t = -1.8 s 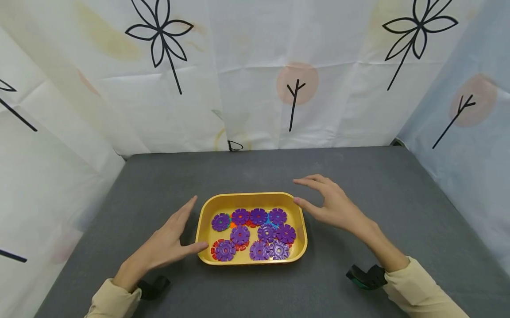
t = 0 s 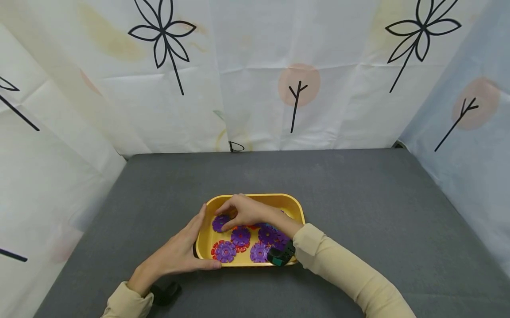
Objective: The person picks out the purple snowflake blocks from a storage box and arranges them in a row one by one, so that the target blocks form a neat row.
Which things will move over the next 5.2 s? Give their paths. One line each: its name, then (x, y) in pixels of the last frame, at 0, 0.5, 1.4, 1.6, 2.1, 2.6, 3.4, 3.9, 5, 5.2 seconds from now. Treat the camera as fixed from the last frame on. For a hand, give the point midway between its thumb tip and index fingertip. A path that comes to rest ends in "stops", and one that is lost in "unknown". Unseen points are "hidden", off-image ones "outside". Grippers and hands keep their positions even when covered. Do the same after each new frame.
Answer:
purple snowflake block: (222, 224) (222, 228) (224, 233) (226, 234) (221, 225) (228, 190) (261, 172) (270, 171) (270, 182) (269, 182)
right hand: (215, 225) (218, 231) (219, 237) (222, 237) (216, 229) (225, 193) (258, 174) (268, 173) (269, 183) (268, 182)

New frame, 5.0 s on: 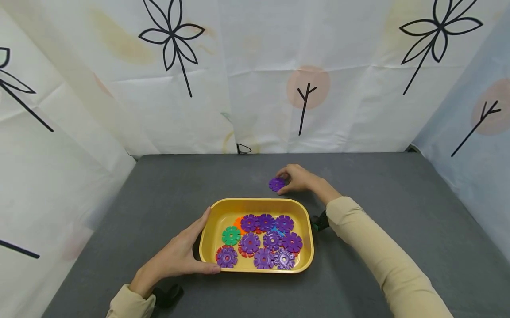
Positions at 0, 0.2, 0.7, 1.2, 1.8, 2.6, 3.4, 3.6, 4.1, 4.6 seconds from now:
right hand: (276, 185) (275, 185) (274, 184) (271, 185) (266, 171) (232, 223) (246, 246) (246, 248) stops

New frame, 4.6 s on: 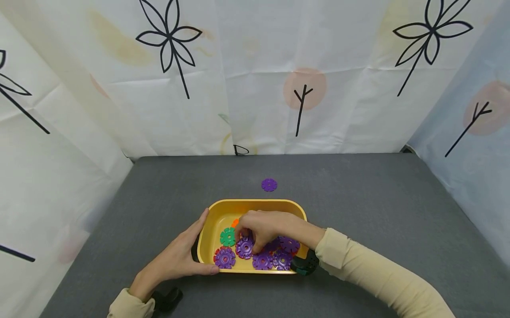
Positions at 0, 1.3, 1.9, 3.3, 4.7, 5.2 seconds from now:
purple snowflake block: (245, 246) (246, 245) (243, 236) (289, 180) (283, 185) (283, 185)
right hand: (244, 252) (244, 252) (239, 243) (285, 181) (282, 184) (255, 176)

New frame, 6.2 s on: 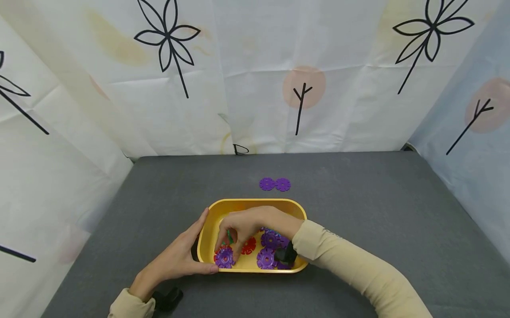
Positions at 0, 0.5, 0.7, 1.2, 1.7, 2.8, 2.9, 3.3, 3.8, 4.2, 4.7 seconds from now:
yellow plastic tray: (254, 236) (254, 236) (254, 236) (254, 236) (254, 236) (254, 235) (254, 235) (248, 234) (246, 234) stops
purple snowflake block: (225, 258) (226, 258) (228, 257) (230, 253) (229, 250) (237, 217) (241, 210) (266, 180) (292, 174) (300, 180) (300, 183)
right hand: (222, 258) (222, 263) (225, 260) (226, 258) (226, 256) (233, 221) (237, 215) (261, 185) (287, 177) (297, 182) (297, 185)

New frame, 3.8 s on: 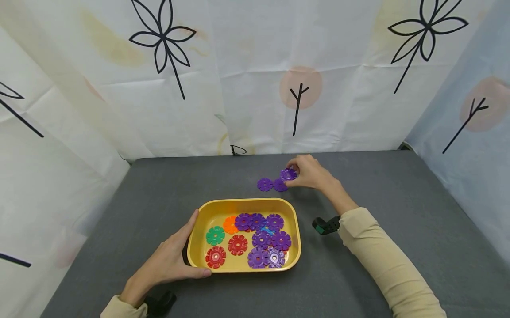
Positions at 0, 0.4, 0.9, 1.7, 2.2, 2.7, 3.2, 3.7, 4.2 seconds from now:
purple snowflake block: (289, 174) (298, 180) (298, 184) stops
right hand: (285, 178) (294, 182) (295, 185) (292, 185) (276, 175) (243, 189) (231, 216) (235, 231) (233, 225)

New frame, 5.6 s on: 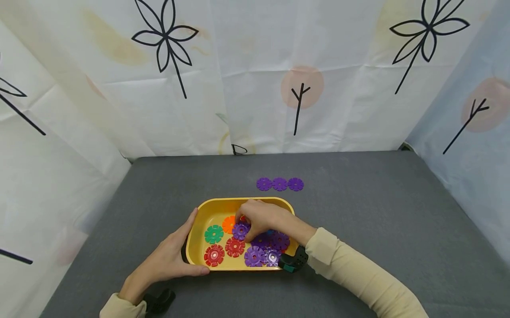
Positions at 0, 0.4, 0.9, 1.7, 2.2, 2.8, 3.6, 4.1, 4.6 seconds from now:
purple snowflake block: (241, 231) (237, 226) (244, 207) (300, 176) (312, 181) stops
right hand: (237, 235) (234, 230) (241, 211) (297, 178) (311, 184) (309, 185) (287, 179) (259, 195) (243, 216)

